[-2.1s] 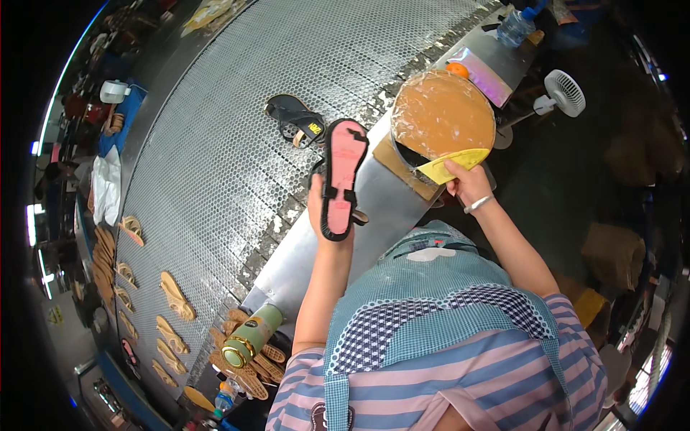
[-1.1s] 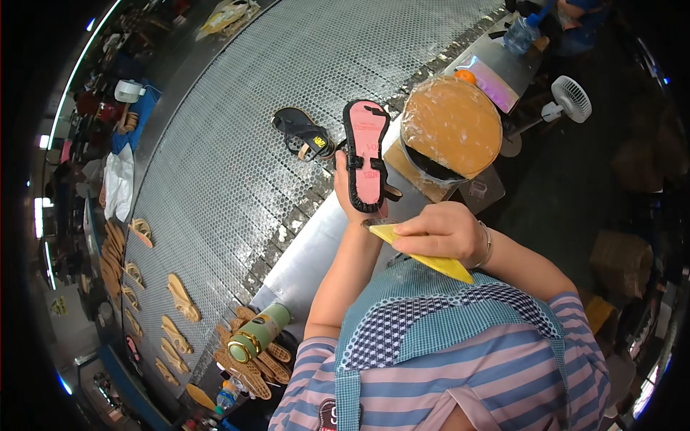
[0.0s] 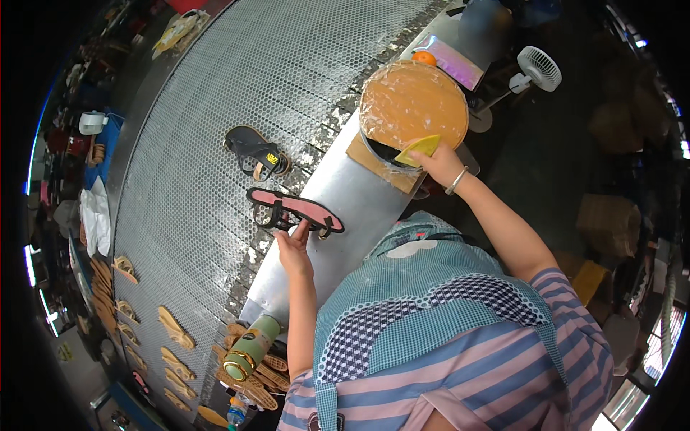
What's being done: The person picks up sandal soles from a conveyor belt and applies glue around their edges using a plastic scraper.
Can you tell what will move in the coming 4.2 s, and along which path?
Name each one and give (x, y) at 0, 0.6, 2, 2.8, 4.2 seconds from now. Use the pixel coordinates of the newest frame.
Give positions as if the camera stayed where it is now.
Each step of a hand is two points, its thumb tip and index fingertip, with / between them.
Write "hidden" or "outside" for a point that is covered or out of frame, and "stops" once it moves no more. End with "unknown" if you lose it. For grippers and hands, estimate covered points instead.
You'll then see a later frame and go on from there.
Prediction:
black sandal with pink underside: (295, 211) (297, 210) (337, 152) (209, 210) (212, 234)
yellow plastic glue scraper: (418, 150) (424, 147) (421, 228) (418, 122) (441, 107)
left hand: (276, 230)/(291, 216) (321, 236)/(308, 223) (334, 179)/(330, 169) (219, 223)/(214, 221) (342, 158)/(330, 148)
right hand: (413, 156)/(412, 153) (418, 148)/(417, 149) (410, 223)/(397, 221) (411, 124)/(405, 117) (440, 106)/(436, 106)

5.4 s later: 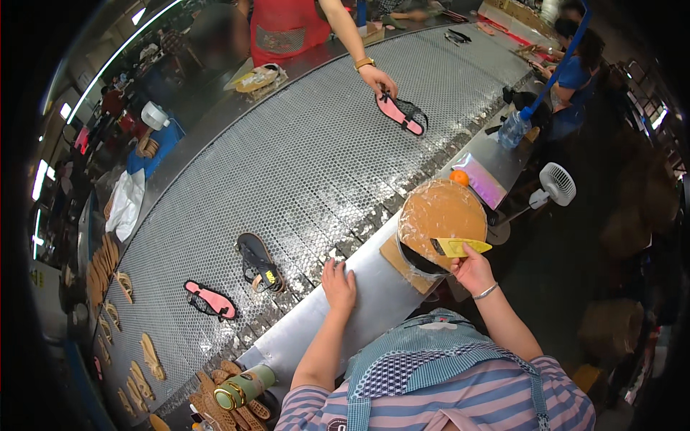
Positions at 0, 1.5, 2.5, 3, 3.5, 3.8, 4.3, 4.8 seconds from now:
black sandal with pink underside: (210, 301) (210, 301) (210, 301) (210, 301) (197, 280) (216, 197) (268, 173) (227, 171)
black sandal with pink underside: (401, 114) (400, 137) (331, 280) (349, 268) stops
yellow plastic glue scraper: (459, 247) (469, 243) (446, 221) (441, 223) (439, 224) (455, 224) (469, 223) (472, 218)
left hand: (352, 273)/(342, 263) (399, 159)/(395, 152) (338, 308)/(337, 296) (205, 277)/(202, 293) (200, 295)/(195, 296) (209, 214)/(206, 208) (245, 185)/(248, 181) (226, 197)/(223, 191)
right hand: (465, 243)/(461, 244) (476, 239)/(466, 235) (453, 215)/(443, 218) (446, 217)/(436, 220) (443, 219)/(435, 220) (459, 218)/(453, 218) (472, 218)/(466, 218) (475, 215)/(469, 216)

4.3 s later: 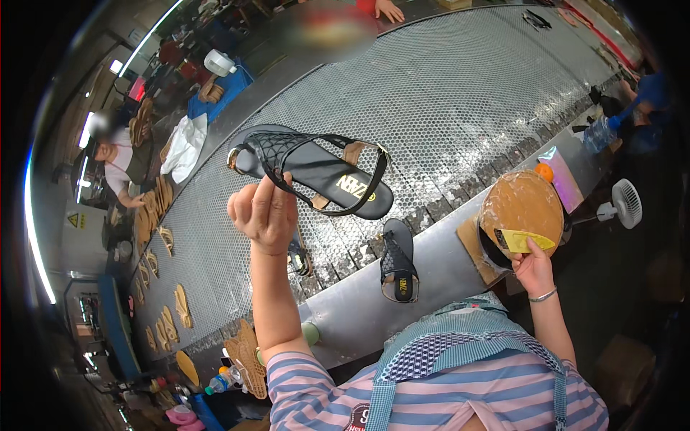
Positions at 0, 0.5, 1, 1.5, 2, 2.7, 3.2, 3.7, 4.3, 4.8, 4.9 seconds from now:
black sandal with pink underside: (310, 172) (267, 147) (225, 258) (228, 269) (227, 276) stops
black sandal with pink underside: (398, 261) (398, 261) (398, 261) (398, 261) (398, 261) (398, 261) (423, 222) (445, 227) (447, 222) (486, 211) (499, 209)
yellow plastic glue scraper: (526, 241) (530, 234) (527, 227) (532, 216) (543, 222) (550, 230) (561, 234) (560, 235) (551, 230) (557, 222) (558, 221)
left hand: (282, 178)/(286, 175) (264, 175)/(261, 168) (214, 268)/(215, 269) (210, 279)/(212, 283) (263, 199)/(260, 190) (432, 285)/(421, 279) (426, 236)/(419, 234) (444, 243)/(437, 245) (450, 254)/(442, 249) (467, 209)/(483, 214) (479, 208)/(492, 215)
right hand: (531, 237)/(525, 235) (534, 231)/(527, 230) (532, 221)/(523, 221) (535, 212)/(525, 213) (549, 221)/(540, 212) (557, 227)/(548, 221) (565, 231)/(557, 222) (563, 230)/(557, 223) (547, 230)/(545, 224) (563, 215)/(553, 212) (564, 213)/(552, 209)

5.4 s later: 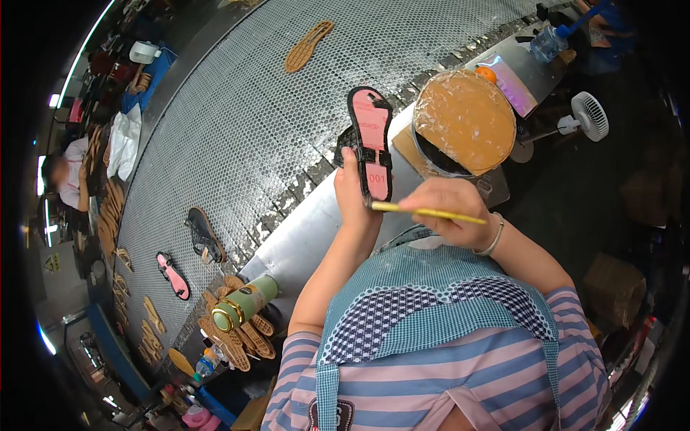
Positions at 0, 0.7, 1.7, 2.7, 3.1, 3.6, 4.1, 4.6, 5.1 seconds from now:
black sandal with pink underside: (371, 145) (355, 153) (337, 163) (416, 128) (403, 108) (293, 120) (315, 105) stops
yellow plastic glue scraper: (429, 212) (468, 185) (470, 147) (463, 183) (460, 175) (498, 146) (500, 140) (520, 148) (524, 150)
left hand: (344, 148)/(373, 151) (306, 155)/(343, 155) (343, 190)/(339, 175) (397, 165)/(406, 162) (381, 140)/(388, 132) (295, 145)/(292, 140) (306, 114)/(316, 115) (516, 251)/(618, 116) (568, 228)/(630, 154)
right hand: (417, 219)/(407, 206) (457, 191)/(450, 177) (468, 144)/(462, 143) (453, 190)/(444, 175) (462, 183)/(450, 170) (492, 148)/(486, 138) (499, 139)/(492, 131) (518, 143)/(513, 134) (526, 146)/(520, 138)

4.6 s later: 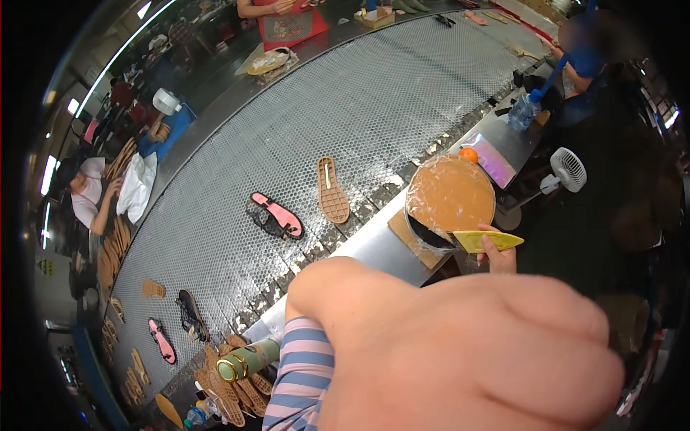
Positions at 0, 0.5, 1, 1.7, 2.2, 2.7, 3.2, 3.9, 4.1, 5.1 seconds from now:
yellow plastic glue scraper: (485, 240) (491, 241) (486, 235) (481, 233) (483, 233) (486, 233) (488, 233) (490, 230) stops
left hand: (337, 399)/(439, 289) (432, 375)/(541, 275) (442, 363)/(556, 277) (385, 246)/(376, 230) (388, 245)/(379, 229) unknown
right hand: (482, 236)/(477, 228) (492, 236)/(487, 229) (487, 230)/(482, 222) (484, 230)/(477, 223) (485, 230)/(478, 224) (487, 231)/(482, 224) (490, 230)/(484, 224) (492, 228)/(486, 222) stops

